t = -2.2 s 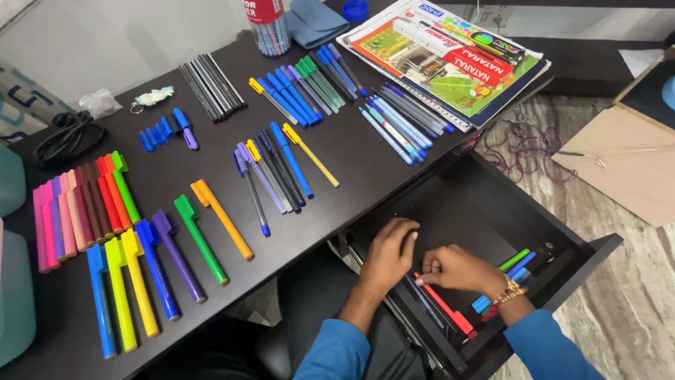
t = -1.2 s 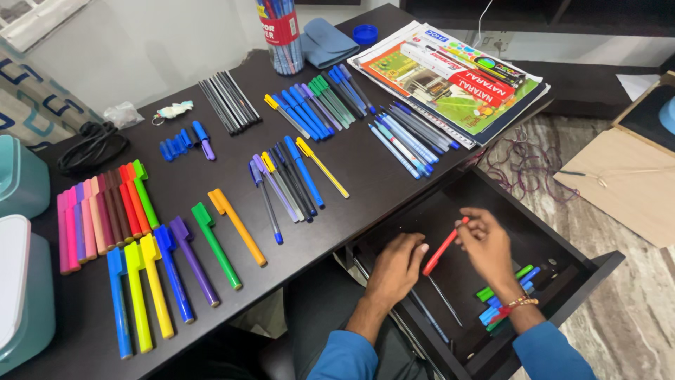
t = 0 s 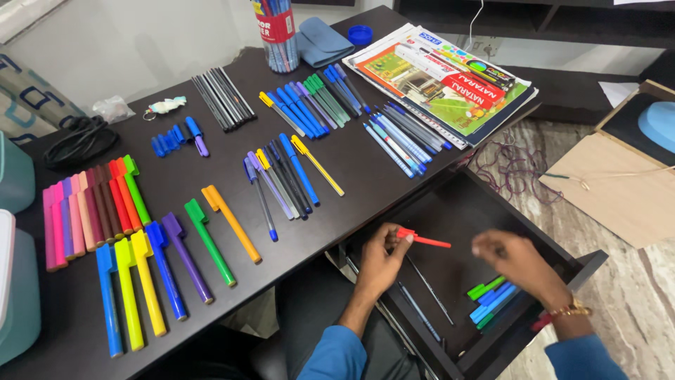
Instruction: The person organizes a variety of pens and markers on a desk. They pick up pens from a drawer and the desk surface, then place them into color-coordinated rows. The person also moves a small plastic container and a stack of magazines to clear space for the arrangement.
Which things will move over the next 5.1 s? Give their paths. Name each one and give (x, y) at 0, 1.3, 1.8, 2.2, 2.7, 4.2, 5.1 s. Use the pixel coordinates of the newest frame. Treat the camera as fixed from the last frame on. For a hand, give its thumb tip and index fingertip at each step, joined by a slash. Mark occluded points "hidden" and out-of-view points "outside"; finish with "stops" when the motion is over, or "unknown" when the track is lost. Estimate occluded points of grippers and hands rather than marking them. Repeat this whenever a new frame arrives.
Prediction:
red marker: (423, 239) (448, 224) (444, 222) (350, 198) (188, 192) (123, 174) (136, 192)
light green marker: (487, 287) (512, 205) (544, 197) (387, 234) (143, 127) (149, 107) (141, 115)
left hand: (411, 237)/(405, 231) (445, 223)/(437, 214) (440, 204)/(435, 191) (344, 167)/(339, 155) (181, 131)/(191, 125) (120, 136)/(113, 129) (145, 174)/(98, 156)
right hand: (478, 252)/(478, 244) (521, 221)/(524, 210) (507, 183)/(509, 162) (435, 174)/(436, 151) (294, 126)/(294, 99) (224, 118)/(219, 97) (224, 121)/(219, 101)

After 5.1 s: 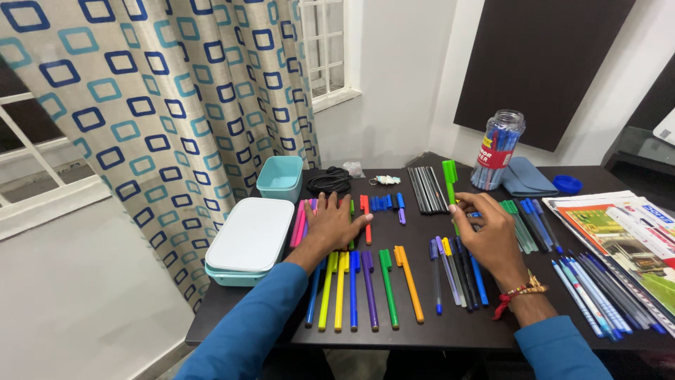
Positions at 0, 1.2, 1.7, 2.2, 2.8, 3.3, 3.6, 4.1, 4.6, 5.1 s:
light green marker: (451, 195) (451, 196) (451, 196) (468, 192) (418, 263) (399, 282) (387, 292) (397, 295) stops
lime yellow marker: (327, 291) (327, 291) (327, 291) (327, 291) (327, 291) (327, 291) (309, 264) (302, 279) (312, 296) (312, 296)
yellow marker: (341, 291) (341, 291) (341, 291) (341, 291) (341, 291) (341, 291) (320, 260) (318, 265) (342, 290) (342, 290)
dark blue marker: (354, 290) (354, 290) (354, 290) (354, 290) hidden hidden hidden (330, 258) (350, 295) (350, 295)
purple marker: (371, 290) (371, 290) (371, 290) (371, 290) hidden hidden hidden (345, 257) (359, 293) (359, 293)
left hand: (370, 217)/(346, 195) (375, 225)/(364, 202) (373, 227)/(362, 203) (373, 221)/(365, 201) (392, 304)/(383, 277) (371, 304)/(366, 277) (366, 306)/(361, 278) (373, 293)/(372, 265) (454, 270)/(446, 228) (571, 309)/(562, 255)
right hand: (453, 208)/(455, 195) (452, 208)/(454, 195) (453, 208)/(454, 195) (470, 204)/(474, 192) (422, 278)/(431, 266) (398, 291)/(406, 280) (388, 295)/(395, 286) (456, 284)/(463, 275) (556, 287)/(566, 262) outside

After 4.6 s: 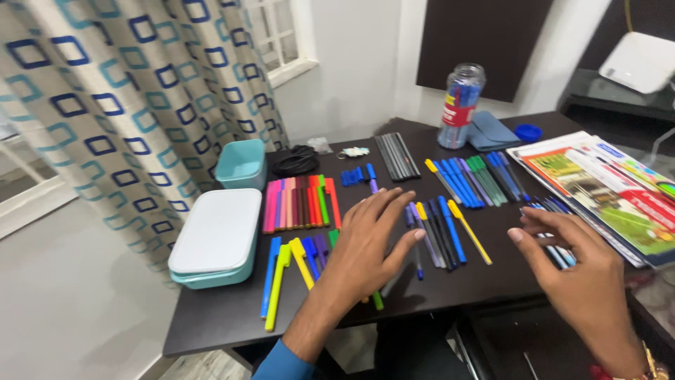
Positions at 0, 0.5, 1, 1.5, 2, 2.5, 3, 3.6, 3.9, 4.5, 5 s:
thin gray pencil: (530, 365) (530, 365) (530, 365) outside (592, 361) (595, 271) (467, 176) (390, 166) (382, 151) (386, 158) (384, 158)
left hand: (420, 236)/(408, 194) (533, 257)/(522, 205) (620, 342)/(623, 296) (567, 345)/(570, 318) (584, 332)/(587, 304) (555, 292)/(554, 265) (458, 219)/(449, 199) (391, 173)/(384, 168) (383, 155)/(374, 160) (379, 150)/(370, 145) (376, 152)/(369, 144)
right hand: (518, 237)/(526, 211) (634, 286)/(641, 270) (628, 353)/(630, 340) outside outside (566, 302)/(564, 292) (477, 196)/(467, 192) (452, 174)/(456, 172) stops

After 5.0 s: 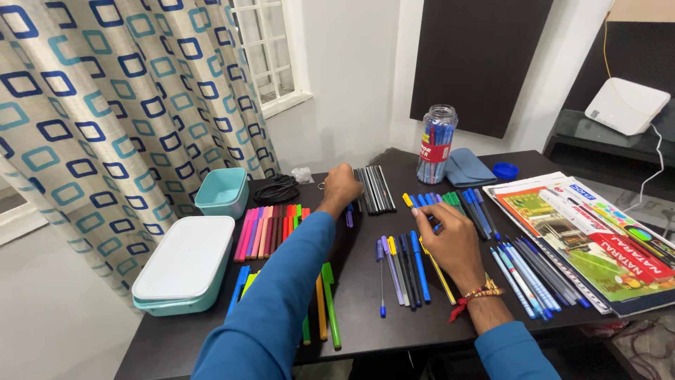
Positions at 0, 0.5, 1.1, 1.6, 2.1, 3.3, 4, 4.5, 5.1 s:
left hand: (355, 185)/(349, 177) (355, 185)/(352, 177) (355, 187)/(356, 180) (392, 192)/(387, 183) (407, 238)/(394, 190) outside outside/(497, 364) (490, 379)/(490, 365) (486, 379)/(486, 368)
right hand: (417, 213)/(421, 214) (416, 213)/(421, 215) (416, 213)/(420, 214) (412, 214)/(417, 213) (424, 212)/(430, 190) outside outside outside outside

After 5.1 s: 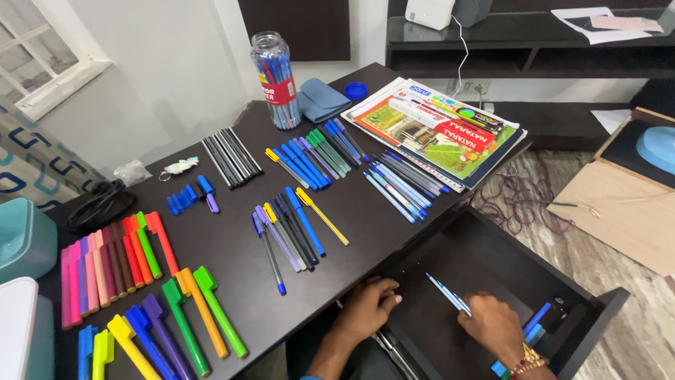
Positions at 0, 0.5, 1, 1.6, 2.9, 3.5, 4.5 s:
bunch of light blue pens: (450, 296) (446, 292) (444, 290) (462, 281) (381, 203) (368, 207) (357, 199)
left hand: (398, 299)/(396, 287) (398, 300)/(396, 289) (398, 300)/(395, 291) (410, 296)/(411, 283) (350, 239)/(343, 220) stops
right hand: (463, 314)/(469, 309) (462, 311)/(469, 304) (468, 309)/(470, 302) (480, 297)/(485, 289) (397, 210)/(407, 201) (388, 209)/(400, 195) (370, 201)/(386, 196)

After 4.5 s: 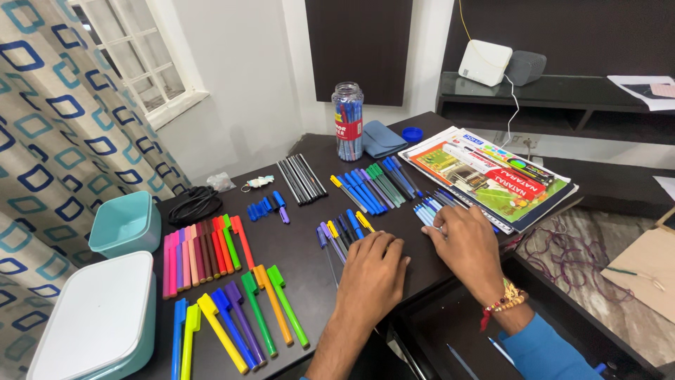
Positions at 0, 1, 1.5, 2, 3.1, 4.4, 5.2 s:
bunch of light blue pens: (429, 217) (443, 230) stops
single light blue pen: (501, 351) (501, 351) (501, 351) (520, 363) (423, 236) (429, 233) (429, 233)
yellow ballpoint pen: (366, 223) (366, 223) (366, 223) (366, 223) (366, 223) (380, 240) (371, 241)
clear pen with purple cap and blue end: (329, 260) (329, 260) (329, 260) (329, 260) (329, 260) (327, 235) (324, 235)
left hand: (406, 261)/(400, 242) (409, 262)/(407, 239) (417, 268)/(414, 244) (417, 268)/(413, 242) (387, 247)/(379, 224) (348, 245)/(326, 232) (355, 261)/(341, 235)
right hand: (425, 229)/(440, 226) (498, 251)/(509, 249) (519, 345)/(532, 337) (514, 377)/(526, 371) (417, 244)/(425, 237) (394, 264)/(401, 249) (378, 264)/(379, 251)

